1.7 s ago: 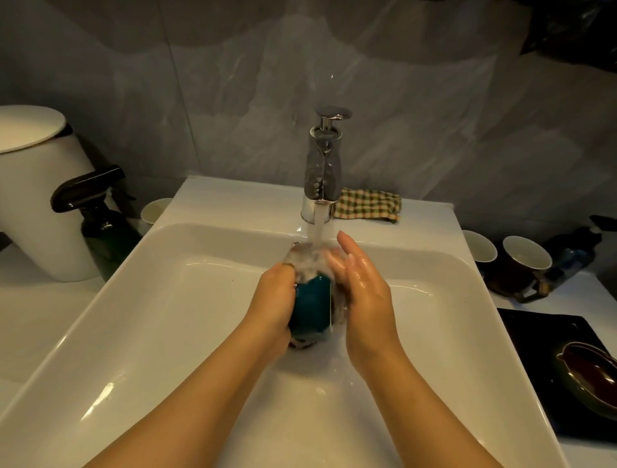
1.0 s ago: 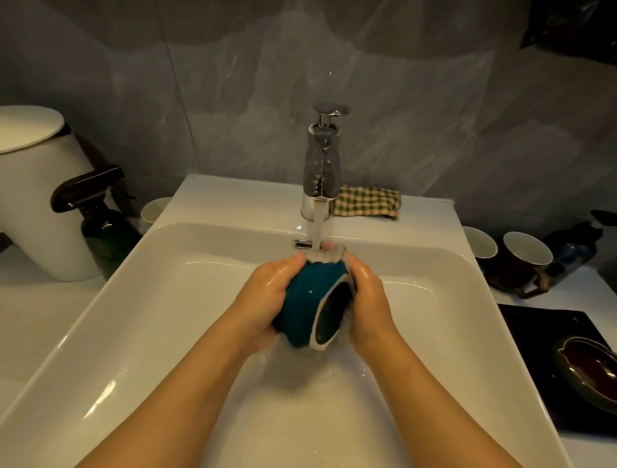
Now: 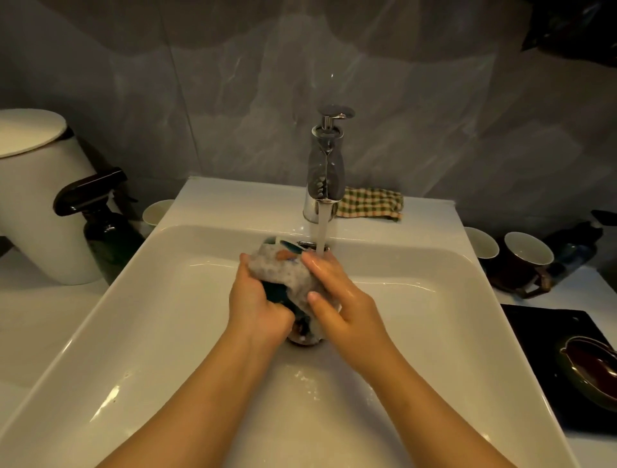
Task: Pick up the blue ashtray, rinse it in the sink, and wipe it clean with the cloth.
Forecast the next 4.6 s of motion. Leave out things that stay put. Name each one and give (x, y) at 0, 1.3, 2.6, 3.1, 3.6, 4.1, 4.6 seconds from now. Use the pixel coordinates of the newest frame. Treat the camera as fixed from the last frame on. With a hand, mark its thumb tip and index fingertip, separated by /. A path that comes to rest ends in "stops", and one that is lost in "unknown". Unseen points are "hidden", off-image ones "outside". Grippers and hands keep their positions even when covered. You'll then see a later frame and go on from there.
blue faceted ashtray: (281, 286) (322, 304) (301, 267) (328, 309) (308, 285) (317, 304) (315, 281)
gray patterned cloth: (290, 273) (322, 257) (337, 272) (337, 258) (311, 261) (334, 277) (331, 260)
left hand: (258, 244)/(294, 247) (321, 254)/(337, 266) (274, 231)/(298, 237) (330, 260)/(342, 270) (280, 231)/(309, 239) (318, 244)/(334, 262) (295, 226)/(318, 240)
right hand: (309, 287)/(299, 248) (320, 232)/(304, 239) (327, 266)/(318, 258) (328, 252)/(353, 232) (316, 253)/(298, 248) (331, 250)/(320, 250) (333, 252)/(310, 265)

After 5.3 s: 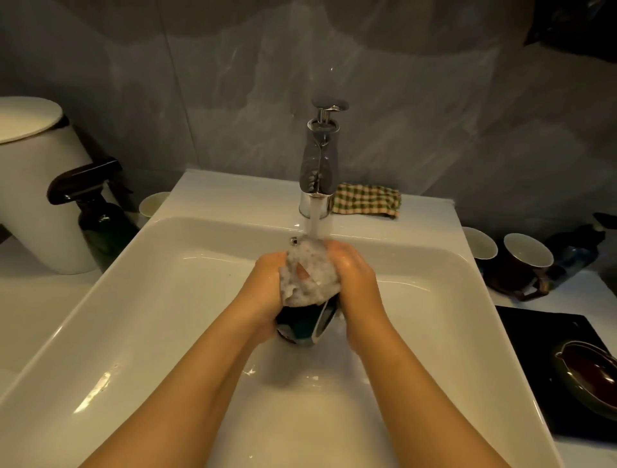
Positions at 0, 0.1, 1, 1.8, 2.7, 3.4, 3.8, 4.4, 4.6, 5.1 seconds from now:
blue faceted ashtray: (308, 313) (308, 306) (315, 303) (290, 284) (292, 290) (289, 283) (283, 274) (284, 273) (283, 276) (278, 270)
right hand: (322, 245)/(316, 246) (333, 246)/(316, 254) (323, 239)/(328, 235) (308, 284)/(279, 286) (290, 264)/(286, 300) (299, 248)/(304, 241) (282, 269)/(279, 278) (270, 281)/(264, 268) (273, 279)/(264, 272) (262, 300)/(266, 273)

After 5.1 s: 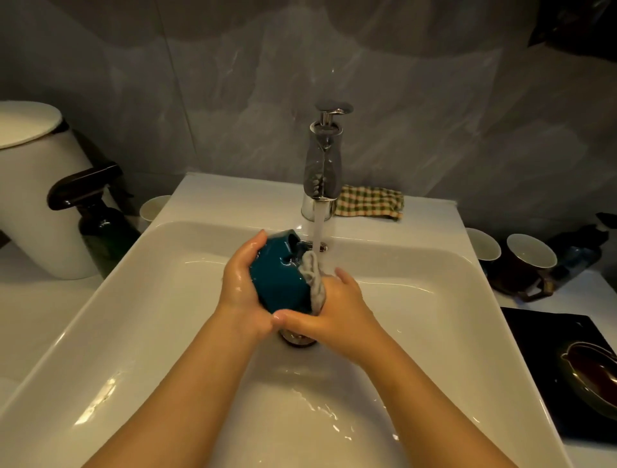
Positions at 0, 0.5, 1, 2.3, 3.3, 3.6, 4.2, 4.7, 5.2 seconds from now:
blue faceted ashtray: (281, 274) (315, 274) (284, 264) (291, 286) (322, 285) (318, 297) (305, 298) (300, 286) (319, 340)
gray patterned cloth: (313, 279) (349, 241) (284, 272) (313, 292) (351, 323) (348, 255) (331, 275) (332, 277) (312, 281)
left hand: (277, 232)/(302, 243) (324, 244)/(312, 236) (267, 231)/(305, 252) (283, 243)/(309, 258) (288, 250)/(314, 260) (312, 281)/(307, 266) (305, 284)/(295, 256) (298, 275)/(283, 250) (329, 307)/(324, 276)
right hand: (267, 306)/(270, 277) (311, 241)/(313, 250) (296, 269)/(302, 256) (278, 285)/(299, 269) (350, 261)/(341, 254) (348, 250)/(346, 227) (330, 263)/(323, 239) (328, 276)/(331, 244) (311, 289)/(299, 265)

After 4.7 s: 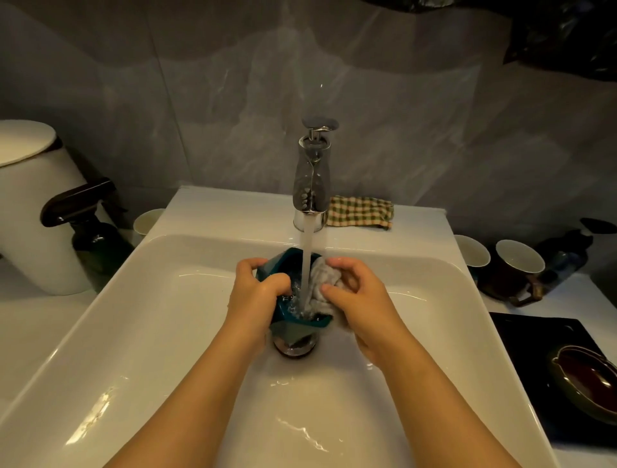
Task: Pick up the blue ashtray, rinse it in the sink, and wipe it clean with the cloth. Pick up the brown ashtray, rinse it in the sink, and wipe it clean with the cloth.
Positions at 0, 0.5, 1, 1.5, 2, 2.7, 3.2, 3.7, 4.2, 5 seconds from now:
blue faceted ashtray: (293, 296) (313, 350) (304, 280) (298, 305) (308, 367) (447, 422) outside outside outside outside
gray patterned cloth: (324, 288) (305, 291) (320, 318) (353, 352) (391, 390) (494, 452) outside outside outside outside
brown round ashtray: (585, 381) (585, 381) (585, 381) (585, 381) (585, 381) (585, 381) (585, 381) (585, 381) (585, 381) (576, 336)
left hand: (290, 286)/(276, 261) (322, 317)/(316, 286) (305, 294)/(285, 247) (300, 325)/(304, 259) (296, 373)/(335, 310) (399, 387)/(383, 348) outside/(614, 445) outside (547, 467)/(530, 445) (566, 343)/(565, 341)
right hand: (320, 286)/(323, 254) (304, 299)/(292, 275) (295, 310)/(304, 310) (363, 287)/(340, 327) (370, 365)/(387, 368) (464, 371)/(446, 373) outside outside outside outside

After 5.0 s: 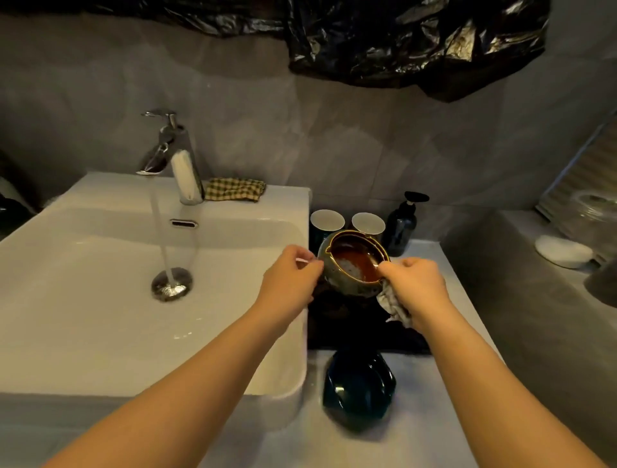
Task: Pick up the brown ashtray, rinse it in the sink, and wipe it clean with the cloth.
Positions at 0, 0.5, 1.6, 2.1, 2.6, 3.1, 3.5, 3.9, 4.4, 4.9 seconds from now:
gray patterned cloth: (393, 302) (209, 280) (223, 264) (225, 265) (223, 265) (224, 263) (229, 259) stops
brown round ashtray: (354, 262) (183, 246) (174, 251) (180, 256) (180, 255) (183, 256) (196, 257) (192, 264) (188, 260) (188, 258)
left hand: (319, 256)/(320, 256) (155, 233)/(163, 240) (152, 259)/(158, 256) (159, 262)/(167, 259) (160, 264)/(167, 259) (161, 260)/(169, 263) (174, 265)/(186, 257) (170, 255)/(180, 240) (166, 247)/(173, 240) (162, 244)/(171, 236)
right hand: (380, 273)/(386, 284) (194, 235)/(207, 247) (225, 246)/(238, 243) (225, 248)/(237, 246) (222, 248)/(233, 246) (224, 247)/(237, 245) (236, 246)/(241, 244) (242, 248)/(242, 243) (246, 247)/(241, 246) (243, 247)/(237, 247)

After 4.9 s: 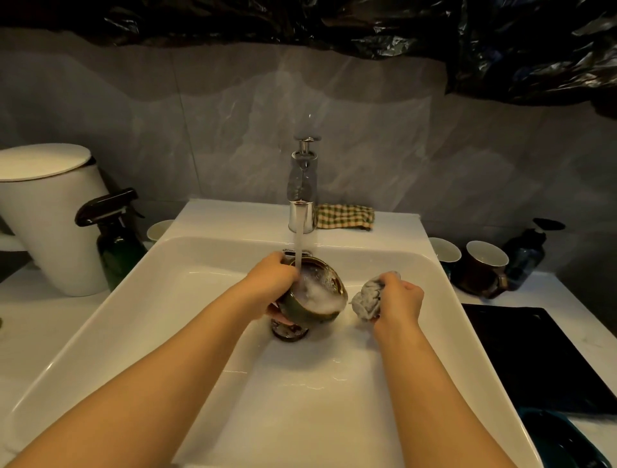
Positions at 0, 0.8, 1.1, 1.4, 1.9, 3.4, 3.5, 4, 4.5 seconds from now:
gray patterned cloth: (368, 299) (341, 300) (316, 269) (302, 282) (300, 270) (315, 288) (340, 269) (302, 290) (319, 281)
brown round ashtray: (311, 293) (284, 288) (284, 294) (274, 282) (288, 289) (285, 297) (285, 297) (281, 273) (304, 288)
left hand: (295, 278)/(299, 269) (265, 275)/(258, 266) (272, 279)/(265, 277) (265, 273)/(257, 263) (279, 279)/(272, 261) (274, 284)/(268, 270) (273, 283)/(266, 271) (277, 275)/(265, 249) (297, 285)/(294, 255)
right hand: (379, 283)/(376, 283) (336, 271)/(346, 281) (312, 258)/(318, 262) (299, 269)/(293, 273) (298, 276)/(294, 248) (338, 237)/(336, 255) (365, 227)/(358, 242) (302, 280)/(316, 278) (312, 279)/(319, 266)

